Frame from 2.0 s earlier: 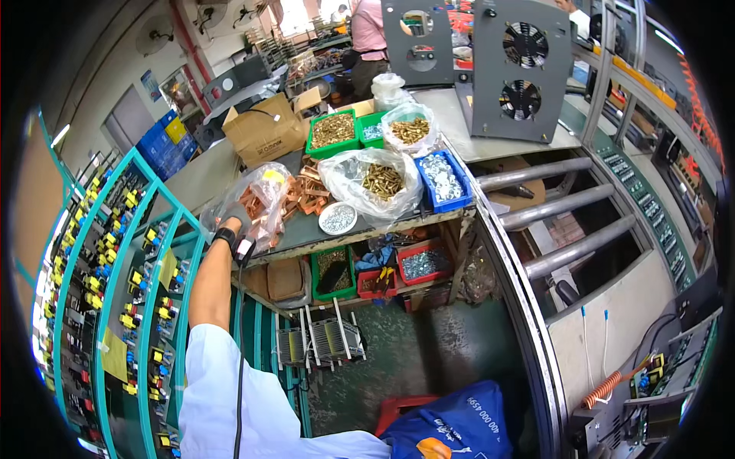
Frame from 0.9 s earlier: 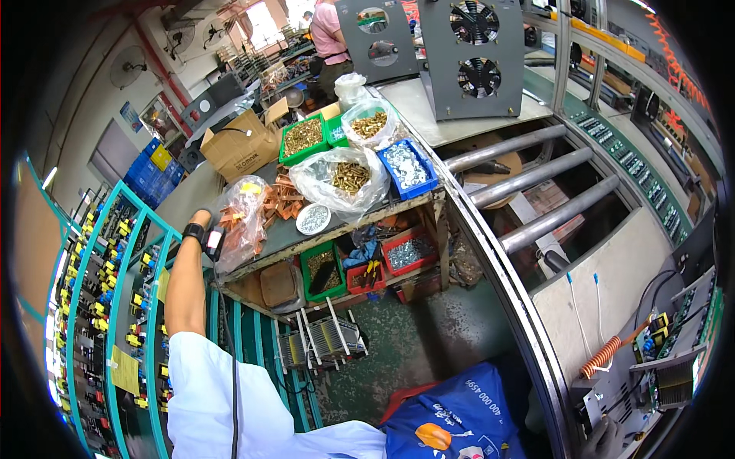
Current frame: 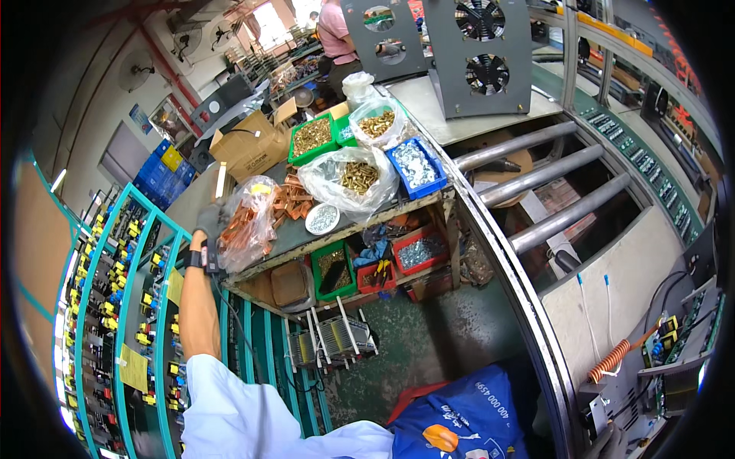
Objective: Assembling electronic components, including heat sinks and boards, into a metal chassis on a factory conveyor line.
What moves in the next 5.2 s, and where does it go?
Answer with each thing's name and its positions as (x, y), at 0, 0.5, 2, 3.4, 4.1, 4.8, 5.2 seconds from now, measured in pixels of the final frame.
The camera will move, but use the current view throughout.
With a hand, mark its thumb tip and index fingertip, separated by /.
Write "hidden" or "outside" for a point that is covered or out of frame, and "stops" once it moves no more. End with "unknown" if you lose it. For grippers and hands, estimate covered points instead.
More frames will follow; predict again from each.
bent copper bars: (220, 181) (288, 180) (600, 335) stops
handful of brass bolts and silver fasteners: hidden hidden hidden hidden (528, 351) (515, 364) (507, 374)
left hand: (225, 202)/(227, 207) (303, 188)/(302, 195) (457, 198)/(455, 193) (374, 117)/(371, 115) (533, 347)/(543, 344) (501, 289)/(501, 282) (382, 129)/(379, 120)
right hand: (613, 423)/(613, 426) (613, 426)/(612, 427) (616, 426)/(617, 421) (507, 375)/(510, 370) (554, 334)/(524, 319) (540, 351)/(511, 342) (526, 359)/(505, 359)

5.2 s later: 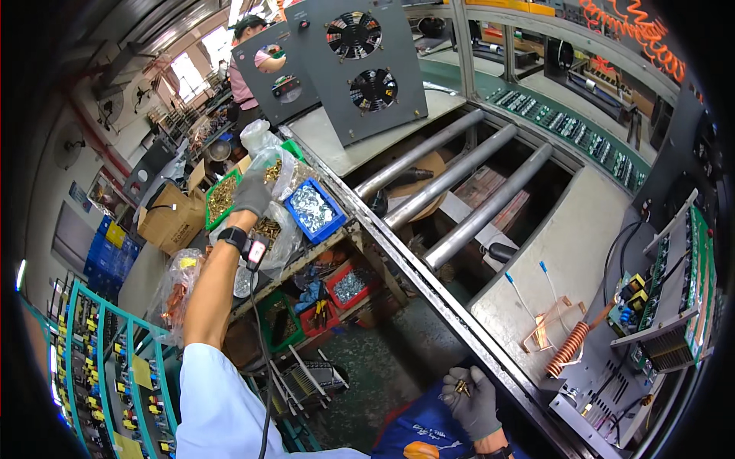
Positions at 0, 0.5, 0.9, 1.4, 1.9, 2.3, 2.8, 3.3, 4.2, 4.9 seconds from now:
handful of brass bolts and silver fasteners: (462, 387) (473, 394) (472, 395) (476, 403) (477, 402) (473, 399) (467, 396) (459, 390) (463, 395) (470, 402)
left hand: (274, 180)/(271, 172) (315, 205)/(325, 200) (316, 207)/(319, 199) (316, 207)/(318, 200) (312, 199)/(313, 195) (312, 194)/(312, 190) (322, 200)/(321, 197) (451, 380)/(458, 374) (342, 251)/(342, 242) (333, 215)/(327, 207)
right hand: (477, 367)/(454, 373) (486, 376)/(466, 379) (485, 378)/(465, 383) (488, 386)/(470, 389) (488, 386)/(471, 391) (483, 381)/(466, 384) (477, 377)/(458, 380) (481, 370)/(452, 369) (488, 375)/(454, 374) (490, 383)/(462, 385)

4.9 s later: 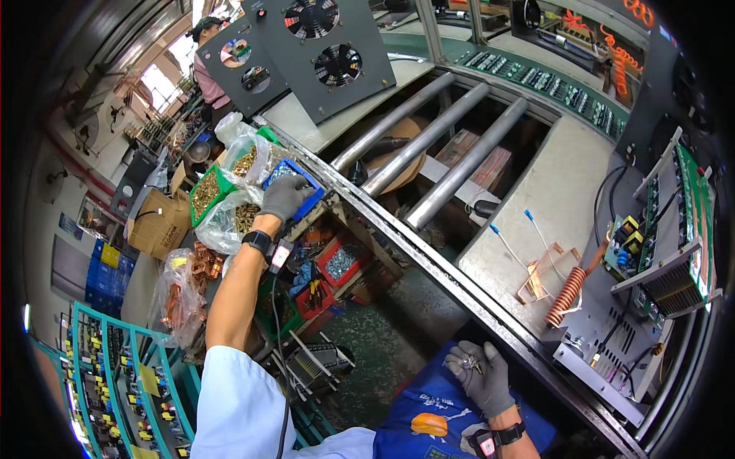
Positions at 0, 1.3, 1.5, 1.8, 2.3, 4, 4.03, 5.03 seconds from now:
handful of brass bolts and silver fasteners: (472, 364) (467, 371) (469, 373) (474, 377) (487, 383) (478, 384) (479, 385) (485, 371)
left hand: (311, 191)/(305, 184) (387, 305)/(385, 294) (303, 266)/(302, 261) (329, 291)/(327, 292) (350, 263)/(344, 263) (319, 254)/(330, 258) (322, 255)/(331, 260) (364, 270)/(365, 272)
right hand: (490, 342)/(462, 346) (479, 348)/(456, 356) (481, 351)/(459, 360) (485, 354)/(467, 367) (499, 364)/(480, 374) (491, 366)/(472, 374) (493, 367)/(473, 374) (497, 355)/(475, 359)

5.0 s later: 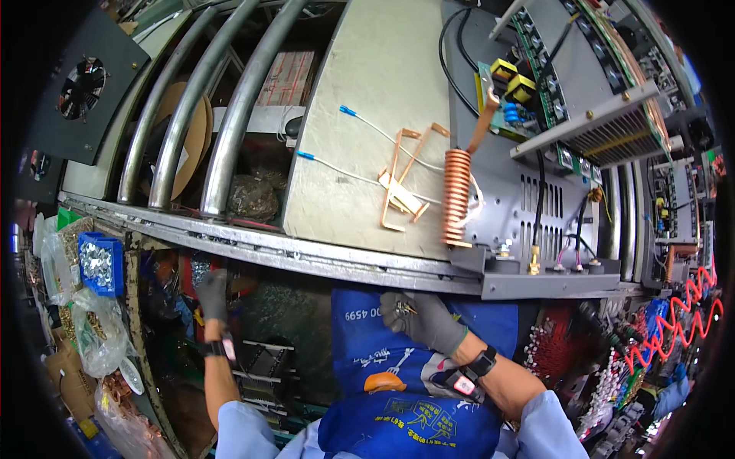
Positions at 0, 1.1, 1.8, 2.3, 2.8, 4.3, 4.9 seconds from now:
handful of brass bolts and silver fasteners: (404, 308) (545, 352) hidden hidden hidden (595, 211) hidden
left hand: (221, 273)/(224, 273) (519, 358)/(531, 352) (318, 192)/(288, 161) (320, 199)/(294, 164) (317, 196)/(294, 163) (277, 208)/(257, 188) (363, 326)/(358, 326)
right hand: (405, 283)/(385, 301) (548, 322)/(541, 342) (587, 185)/(581, 179) (572, 175)/(567, 157) (574, 178)/(572, 168) (462, 346)/(470, 346) (376, 291)/(376, 293)

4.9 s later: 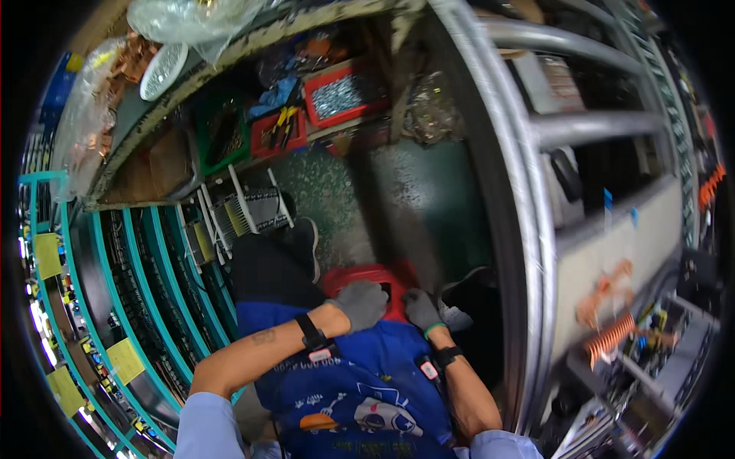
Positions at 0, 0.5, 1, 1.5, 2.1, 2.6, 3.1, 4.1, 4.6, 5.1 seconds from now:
small silver washer: hidden (348, 183) hidden hidden hidden hidden hidden hidden (331, 217) hidden
left hand: (380, 312)/(375, 305) (390, 310)/(386, 303) (367, 300)/(363, 289) (376, 317)/(374, 307) (379, 336)/(377, 328) (382, 334)/(381, 325) (383, 336)/(379, 333) (333, 291)/(330, 286) (360, 323)/(357, 314) (372, 357)/(370, 327)
right hand: (409, 297)/(405, 297) (395, 255)/(392, 252) (349, 174)/(352, 181) (345, 191)/(345, 190) (422, 244)/(420, 243) (448, 247)/(451, 250) (383, 236)/(387, 236) (309, 167)/(312, 166) (332, 216)/(333, 216) (430, 242)/(424, 240)

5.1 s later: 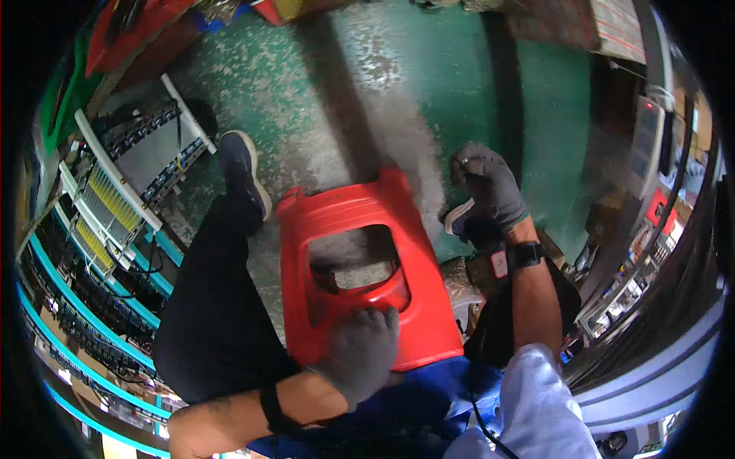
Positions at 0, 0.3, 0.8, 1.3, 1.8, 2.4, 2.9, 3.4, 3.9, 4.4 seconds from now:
red plastic stool: (358, 281) (358, 281) (362, 272) (360, 279) (351, 308) (353, 327) (346, 326) (336, 309) (345, 309) (338, 309)
left hand: (395, 365)/(383, 321) (396, 374)/(384, 315) (395, 369)/(381, 319) (402, 374)/(387, 327) (370, 423)/(366, 392) (359, 422)/(360, 405) (346, 409)/(349, 400) (329, 393)/(332, 390) (347, 382)/(349, 377) (359, 355)/(357, 352)
right hand: (466, 169)/(454, 163) (473, 222)/(468, 229) (421, 248)/(427, 258) (437, 293)/(440, 315) (393, 369)/(398, 374) (366, 394)/(367, 401) (393, 361)/(392, 370) (350, 335)/(352, 345) (470, 243)/(472, 242) (458, 253)/(461, 254)

